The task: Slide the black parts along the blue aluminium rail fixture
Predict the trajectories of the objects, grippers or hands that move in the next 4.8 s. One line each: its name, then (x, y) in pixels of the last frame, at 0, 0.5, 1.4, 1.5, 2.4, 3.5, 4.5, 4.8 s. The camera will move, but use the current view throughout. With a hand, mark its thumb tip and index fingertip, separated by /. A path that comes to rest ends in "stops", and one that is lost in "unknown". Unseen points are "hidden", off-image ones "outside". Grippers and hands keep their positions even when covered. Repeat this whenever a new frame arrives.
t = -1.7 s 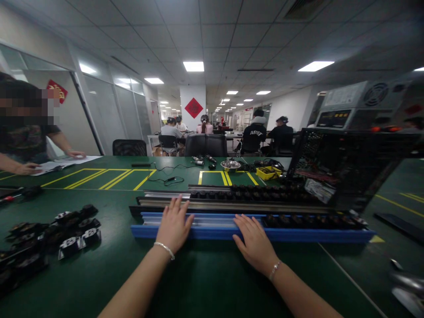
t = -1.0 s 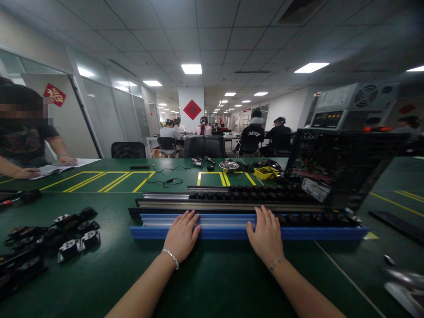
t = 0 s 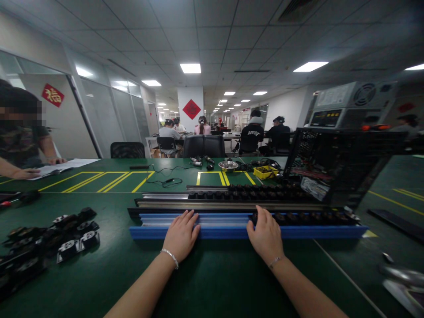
black block with metal plate: (255, 218) (254, 217) (252, 218) (251, 218) (247, 218) (241, 219) (233, 219) (229, 219)
right hand: (253, 220)/(257, 206) (252, 221)/(255, 208) (252, 221)/(251, 211) (252, 221)/(250, 211) (249, 223)/(248, 212) (247, 224)/(246, 217) (243, 229)/(237, 217) (242, 232)/(234, 217)

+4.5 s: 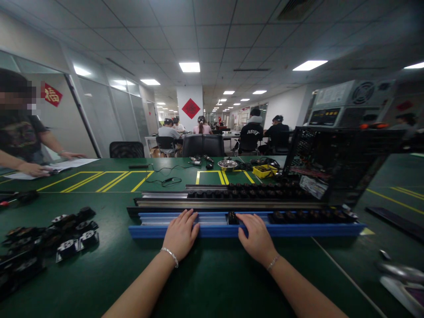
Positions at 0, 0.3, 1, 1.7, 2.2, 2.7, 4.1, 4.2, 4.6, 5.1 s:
black block with metal plate: (232, 217) (228, 217) (226, 217) (223, 217) (220, 218) (217, 217) (207, 217) (206, 217) stops
left hand: (198, 224)/(198, 214) (198, 224)/(198, 214) (198, 225)/(199, 215) (206, 242)/(213, 225) (208, 241)/(217, 224) (209, 241)/(220, 222) (204, 237)/(213, 222) stops
right hand: (242, 228)/(236, 216) (241, 230)/(233, 216) (237, 233)/(230, 216) (238, 236)/(227, 216) (236, 237)/(224, 215) (232, 239)/(221, 216) (232, 239)/(222, 220) unknown

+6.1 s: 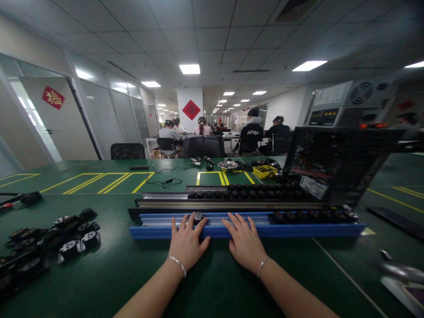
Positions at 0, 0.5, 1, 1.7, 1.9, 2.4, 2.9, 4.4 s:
black block with metal plate: (198, 218) (194, 218) (190, 218) (186, 217) (186, 217) (185, 218) (182, 218) (172, 218)
left hand: (209, 237)/(207, 218) (205, 230)/(203, 218) (199, 227)/(198, 218) (193, 225)/(194, 219) (195, 226)/(194, 219) (198, 229)/(193, 215) (194, 228)/(190, 215) (187, 227)/(179, 215)

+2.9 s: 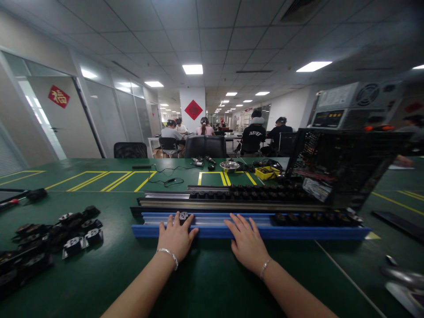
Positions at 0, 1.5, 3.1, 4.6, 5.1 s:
black block with metal plate: (184, 217) (174, 217) (163, 217) hidden (147, 216)
left hand: (196, 228)/(192, 215) (188, 227)/(181, 214) (177, 224)/(171, 214) unknown

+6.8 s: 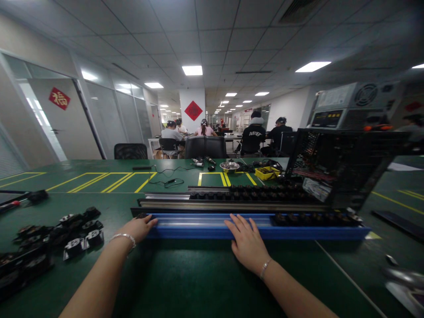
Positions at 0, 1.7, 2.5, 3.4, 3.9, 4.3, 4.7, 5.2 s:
black block with metal plate: (142, 216) (102, 227) (102, 233) stops
black block with metal plate: (280, 219) (280, 219) (280, 219) hidden hidden hidden (274, 218) (263, 218)
left hand: (152, 225)/(157, 220) (120, 223)/(109, 224) (163, 209)/(161, 200) (194, 228)/(194, 215) stops

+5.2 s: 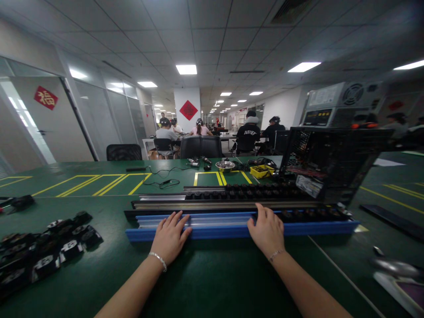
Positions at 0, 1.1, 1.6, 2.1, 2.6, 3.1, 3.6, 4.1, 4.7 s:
black block with metal plate: (257, 216) (252, 216) (249, 217) (245, 217) (242, 217) (239, 218) (237, 218) (234, 218) (231, 218)
right hand: (254, 218)/(258, 205) (250, 219)/(252, 206) (249, 220)/(248, 208) (247, 222)/(245, 209) (245, 223)/(242, 211) (244, 224)/(241, 215) (243, 225)/(239, 217) (242, 227)/(237, 218) (240, 229)/(236, 219)

